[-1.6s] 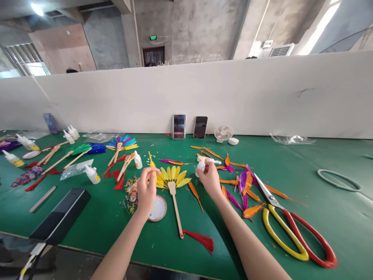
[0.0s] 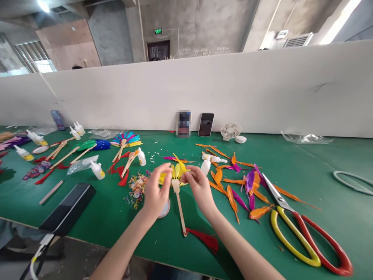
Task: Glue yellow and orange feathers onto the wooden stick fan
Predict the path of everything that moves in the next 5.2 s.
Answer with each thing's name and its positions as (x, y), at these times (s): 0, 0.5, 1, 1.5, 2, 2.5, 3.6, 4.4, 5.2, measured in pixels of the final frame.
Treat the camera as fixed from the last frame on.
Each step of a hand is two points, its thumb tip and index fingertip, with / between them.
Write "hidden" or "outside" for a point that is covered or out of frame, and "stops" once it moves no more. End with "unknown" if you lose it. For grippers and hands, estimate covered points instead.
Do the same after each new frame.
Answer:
yellow feather fan with wooden handle and red tassel: (175, 185) (175, 185) (175, 185) (174, 177) (160, 162) (165, 167) (176, 176) (175, 179) (164, 173)
single yellow feather: (181, 164) (187, 162) (193, 157) (201, 157) (217, 155) (213, 159) (171, 150) (168, 154) (149, 157)
right hand: (185, 171)/(185, 169) (189, 168)/(190, 167) (195, 166)/(196, 165) (200, 165)/(203, 167) (215, 163)/(219, 160) (202, 166)/(206, 157) (174, 150)/(171, 152) (167, 152)/(162, 153) (194, 166)/(200, 170)

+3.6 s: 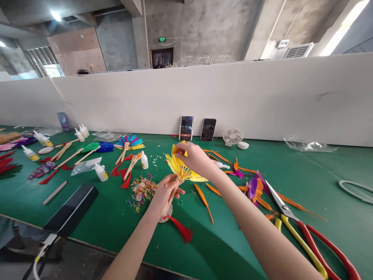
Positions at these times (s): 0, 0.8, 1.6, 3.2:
yellow feather fan with wooden handle and red tassel: (180, 180) (180, 183) (170, 176) (179, 182)
single yellow feather: (175, 153) (172, 157) (154, 159) (156, 168)
left hand: (182, 179)/(182, 177) (185, 178)/(180, 181) (174, 171)/(173, 178) (154, 164)/(151, 166)
right hand: (178, 154)/(175, 156) (171, 156)/(166, 157) (198, 170)/(203, 174) (176, 182)/(181, 189)

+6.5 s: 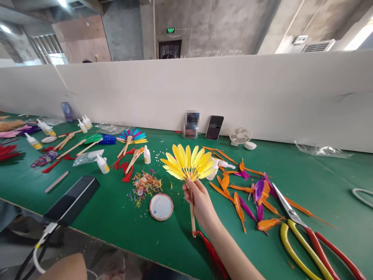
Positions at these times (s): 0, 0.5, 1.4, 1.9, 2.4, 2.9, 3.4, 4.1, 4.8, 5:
single yellow feather: (171, 167) (170, 165) (165, 165) (164, 167) (158, 168) (159, 170) (158, 169) (159, 170) (159, 169) hidden
right hand: (184, 176)/(187, 183) (187, 175)/(188, 182) (185, 175)/(186, 185) (184, 176)/(185, 185) (184, 178)/(183, 186) (183, 177)/(181, 184) (182, 178)/(181, 187) (180, 178)/(180, 190) (179, 180)/(179, 188) (183, 179)/(180, 185)

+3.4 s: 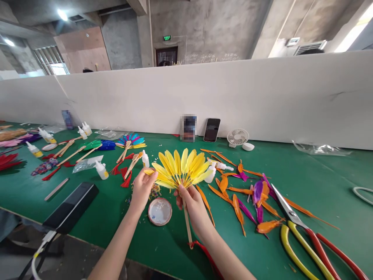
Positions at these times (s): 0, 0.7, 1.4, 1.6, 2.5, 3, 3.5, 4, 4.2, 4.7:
yellow feather fan with wooden handle and red tassel: (182, 187) (183, 189) (182, 188) (183, 184) (180, 190) (172, 176) (181, 179) stops
left hand: (159, 171)/(155, 174) (163, 173)/(158, 175) (161, 175)/(161, 172) (160, 186)/(174, 181) (178, 180)/(183, 189) (176, 171)/(174, 174) (184, 173)/(183, 169) (186, 180)/(183, 175) (187, 182)/(182, 176) (185, 181)/(180, 175)
right hand: (179, 183)/(179, 192) (177, 183)/(178, 194) (176, 184)/(177, 193) (180, 184)/(178, 190) (181, 193)/(175, 194) (177, 185)/(173, 184) (192, 174)/(192, 172) (193, 174)/(193, 170) (193, 174)/(194, 171) (191, 174)/(190, 171)

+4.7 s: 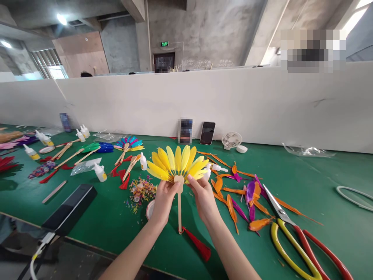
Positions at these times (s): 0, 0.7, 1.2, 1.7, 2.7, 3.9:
yellow feather fan with wooden handle and red tassel: (179, 180) (168, 177) (172, 174) (169, 173) (176, 177) (175, 171)
left hand: (181, 182)/(178, 176) (172, 175)/(171, 178) (175, 176)/(173, 178) (172, 175)/(172, 178) (181, 180)/(177, 177) (180, 181)/(176, 184)
right hand: (187, 175)/(187, 173) (173, 186)/(173, 189) (171, 187)/(173, 193) (174, 185)/(173, 187) (181, 172)/(180, 171) (174, 188)/(176, 194)

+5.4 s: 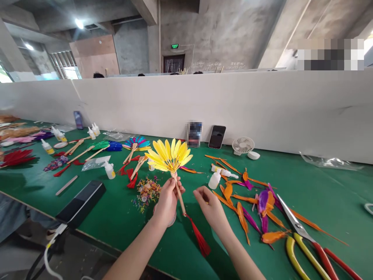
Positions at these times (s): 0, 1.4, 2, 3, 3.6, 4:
yellow feather fan with wooden handle and red tassel: (174, 173) (174, 175) (186, 173) (201, 184) stops
left hand: (179, 175)/(179, 178) (178, 176)/(179, 179) (189, 183)/(183, 186) unknown
right hand: (192, 188)/(196, 198) (197, 186)/(198, 192) (190, 180)/(188, 178) (197, 186)/(200, 193) (196, 187)/(199, 195) (196, 187)/(200, 197)

